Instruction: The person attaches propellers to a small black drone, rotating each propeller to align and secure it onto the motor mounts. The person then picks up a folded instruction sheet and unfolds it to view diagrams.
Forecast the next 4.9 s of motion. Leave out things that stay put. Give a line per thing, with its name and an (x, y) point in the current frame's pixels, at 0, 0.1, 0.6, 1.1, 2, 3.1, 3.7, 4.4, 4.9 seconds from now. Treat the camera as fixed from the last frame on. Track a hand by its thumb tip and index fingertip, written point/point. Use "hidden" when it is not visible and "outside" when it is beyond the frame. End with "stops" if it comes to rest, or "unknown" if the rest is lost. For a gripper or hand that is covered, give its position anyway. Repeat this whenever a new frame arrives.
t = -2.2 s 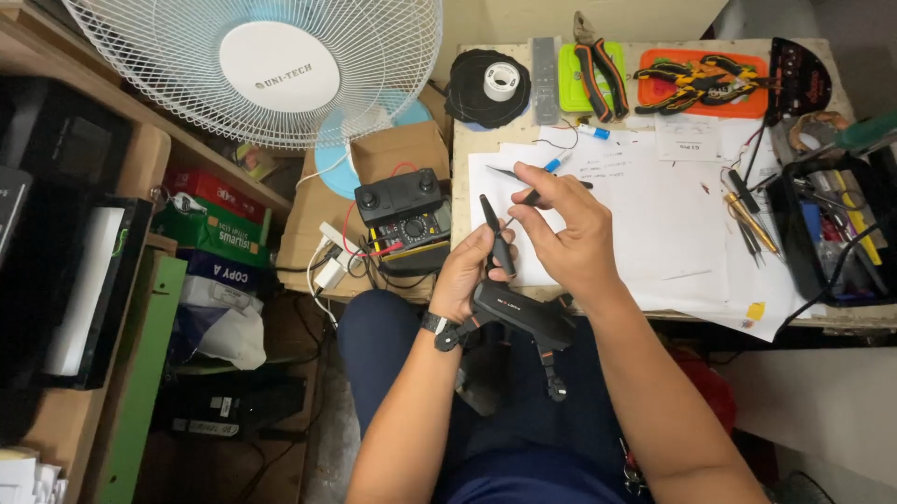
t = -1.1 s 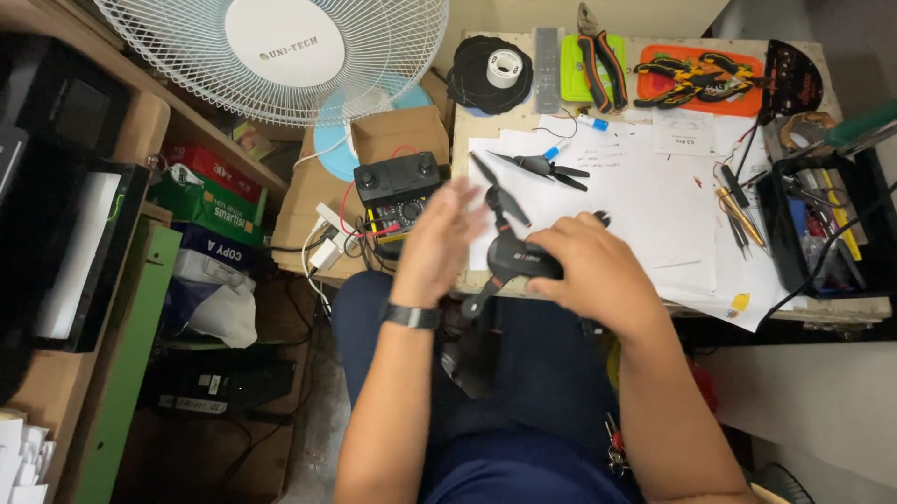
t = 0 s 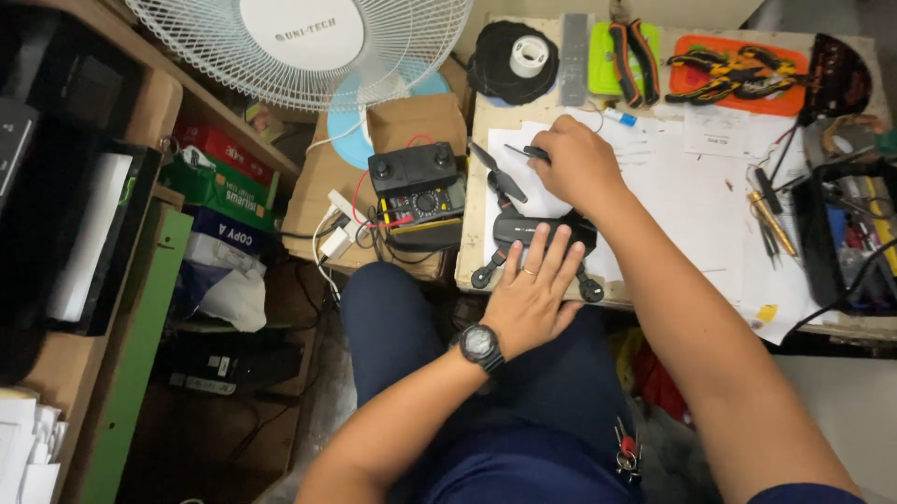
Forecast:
small black screwdriver: (537, 153) (539, 149) (595, 180) (627, 258) (638, 248) (641, 256) (639, 263) (646, 256) (645, 256)
black two-blade propeller: hidden hidden (573, 170) (615, 260) (618, 256) (610, 278) (607, 283) (609, 275) (605, 272)
left hand: (579, 302)/(582, 244) (579, 302)/(582, 245) (570, 299)/(583, 246) (571, 296)/(597, 259) (565, 301)/(597, 258) (590, 306)/(590, 273) (599, 309)/(579, 269) (612, 299)/(592, 254) (612, 293)/(603, 272)
right hand: (537, 161)/(534, 151) (535, 158)/(534, 148) (587, 186)/(586, 178) (611, 274)/(613, 278) (621, 259)/(607, 259) (618, 274)/(606, 265) (612, 279)/(599, 271) (619, 272)/(604, 265) (617, 267)/(604, 258)

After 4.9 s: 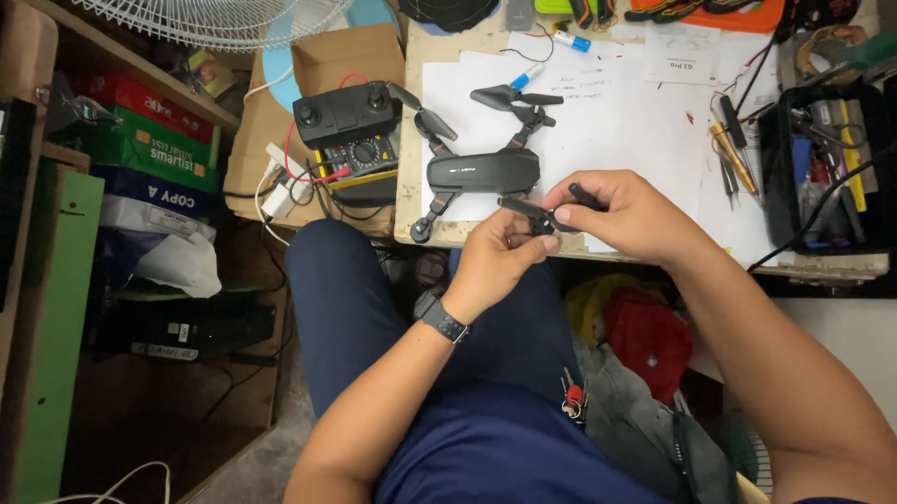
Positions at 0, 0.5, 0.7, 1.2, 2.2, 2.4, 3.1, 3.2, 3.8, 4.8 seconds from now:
small black screwdriver: (587, 199) (587, 202) (589, 203) (582, 206) (594, 185) (621, 137) (625, 71) (580, 66) (496, 27) (486, 21)
left hand: (556, 241)/(549, 218) (556, 241)/(548, 210) (555, 241)/(547, 208) (556, 242)/(548, 209) (545, 225)/(542, 210) (544, 230)/(541, 213) (544, 237)/(541, 220) (544, 238)/(540, 220) (549, 248)/(546, 224) (546, 245)/(543, 223)
right hand: (558, 212)/(545, 203) (562, 215)/(550, 209) (564, 213)/(550, 210) (560, 218)/(547, 215) (570, 198)/(558, 192) (589, 149)/(579, 141) (597, 77)/(594, 63) (556, 75)/(551, 64) (496, 33)/(499, 34) (501, 27)/(504, 31)

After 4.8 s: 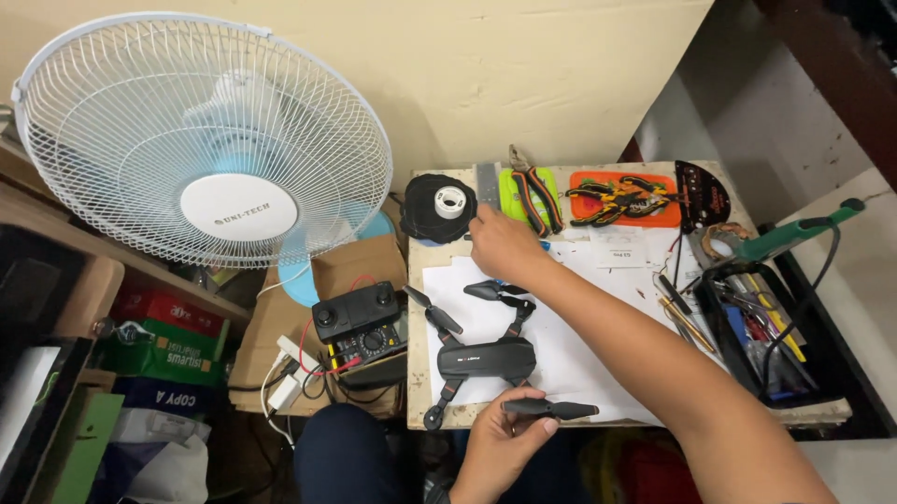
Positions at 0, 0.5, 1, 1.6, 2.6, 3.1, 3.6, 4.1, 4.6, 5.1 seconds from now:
small black screwdriver: (469, 235) (498, 280) (572, 387) hidden (587, 375) (579, 372) (569, 387) (559, 396) (553, 397) (552, 398)
right hand: (482, 240)/(484, 240) (512, 292)/(516, 285) (575, 400)/(570, 386) (554, 402)/(557, 393) (586, 382)/(584, 333) (579, 380)/(572, 342) (567, 390)/(554, 352) (555, 404)/(540, 369) (559, 406)/(543, 374) (558, 406)/(541, 377)

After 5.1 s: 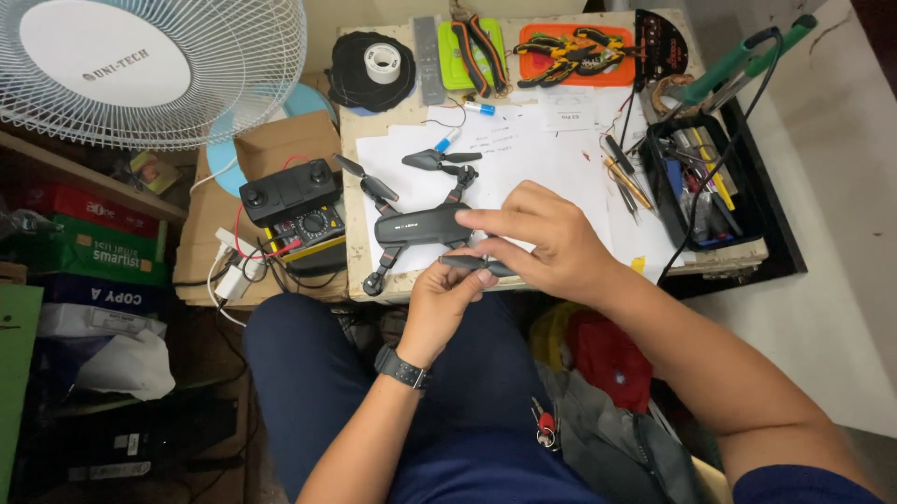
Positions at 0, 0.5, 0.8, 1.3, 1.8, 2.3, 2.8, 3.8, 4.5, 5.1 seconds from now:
small black drone: (422, 227) (423, 229) (423, 227) (423, 227) (423, 227) (422, 229) (425, 226) (418, 233) (419, 230) (445, 227)
small black screwdriver: (474, 235) (477, 235) (479, 234) (474, 231) (472, 234) (479, 235) (552, 168) (449, 148) (464, 153) (524, 149)
black two-blade propeller: (485, 265) (494, 265) (499, 264) (493, 264) (492, 264) (491, 266) (479, 263) (467, 248) stops
black two-blade propeller: (439, 160) (439, 160) (439, 160) (439, 160) (439, 160) (439, 160) (439, 160) (435, 157) (438, 144) (496, 165)
left hand: (489, 273)/(483, 255) (489, 274)/(484, 257) (491, 273)/(486, 255) (489, 273)/(484, 255) (489, 272)/(484, 256) (487, 273)/(482, 258) (491, 274)/(482, 254) (455, 308)/(420, 258) (371, 281)/(360, 254) (417, 283)/(403, 268)
right hand: (481, 244)/(460, 213) (487, 239)/(462, 212) (484, 241)/(459, 209) (484, 239)/(449, 204) (480, 241)/(451, 209) (483, 239)/(460, 215) (547, 169)/(558, 104) (441, 157)/(442, 151) (445, 150)/(442, 150) (510, 163)/(505, 161)

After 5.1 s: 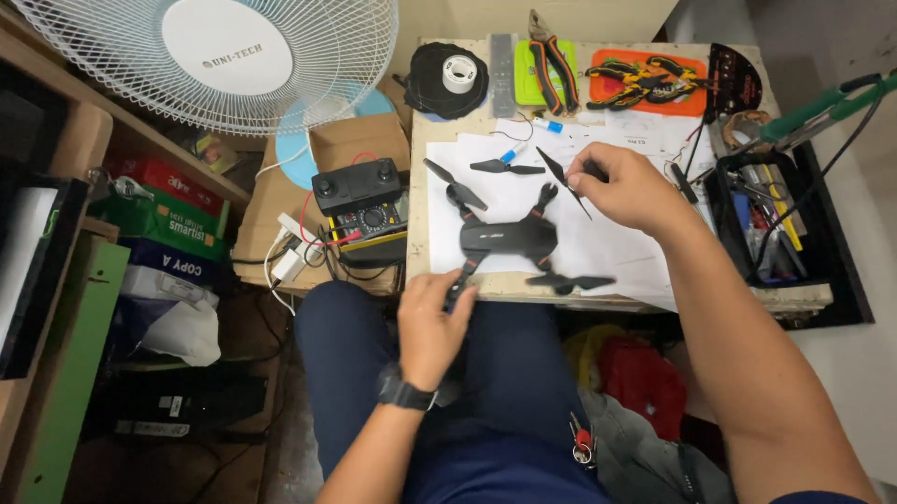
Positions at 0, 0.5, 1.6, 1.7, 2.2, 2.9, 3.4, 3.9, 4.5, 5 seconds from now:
small black drone: (507, 238) (519, 228) (533, 219) (535, 219) (532, 221) (532, 221) (532, 220) (531, 214) stops
small black screwdriver: (596, 171) (550, 220) (540, 257) (537, 261) (513, 283) (520, 285) (525, 286) (538, 264) (523, 259) (520, 262)
black two-blade propeller: (565, 183) (521, 227) (506, 259) (505, 262) (497, 278) (501, 283) (501, 287) (509, 265) (493, 263) (493, 264)
left hand: (474, 289)/(463, 273) (516, 298)/(503, 262) (509, 299)/(501, 264) (509, 299)/(501, 265) (507, 299)/(499, 267) (503, 299)/(498, 268) (502, 300)/(496, 268) (508, 285)/(503, 255) stops
right hand: (580, 183)/(574, 181) (526, 233)/(523, 223) (521, 261)/(510, 253) (520, 265)/(510, 257) (511, 283)/(498, 270) (521, 288)/(515, 281) (514, 298)/(511, 286) (521, 275)/(514, 262) (504, 264)/(496, 252) (503, 266)/(494, 254)

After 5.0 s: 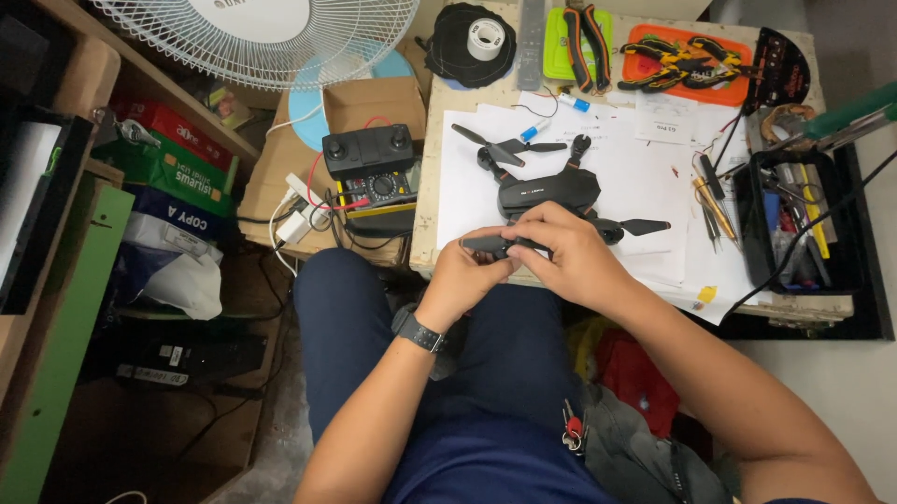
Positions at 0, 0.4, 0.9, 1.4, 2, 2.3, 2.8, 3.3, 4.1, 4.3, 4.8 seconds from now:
small black screwdriver: (533, 245) (530, 247) (536, 244) (531, 99) (536, 139) (539, 161) (544, 203) (528, 230) (551, 212) (559, 200) (546, 187)
left hand: (514, 265)/(510, 236) (510, 271)/(502, 222) (504, 242)/(507, 240) (501, 243)/(504, 245) (503, 245)/(510, 249) (502, 246)/(509, 251) (497, 233)/(502, 247) stops
right hand: (514, 248)/(507, 234) (517, 252)/(507, 237) (517, 255)/(516, 232) (525, 105)/(522, 101) (511, 86)/(514, 91) (503, 89)/(508, 90) (529, 221)/(529, 215) (514, 239)/(512, 237) (538, 221)/(521, 212) (534, 212)/(522, 192) (535, 200)/(538, 154)

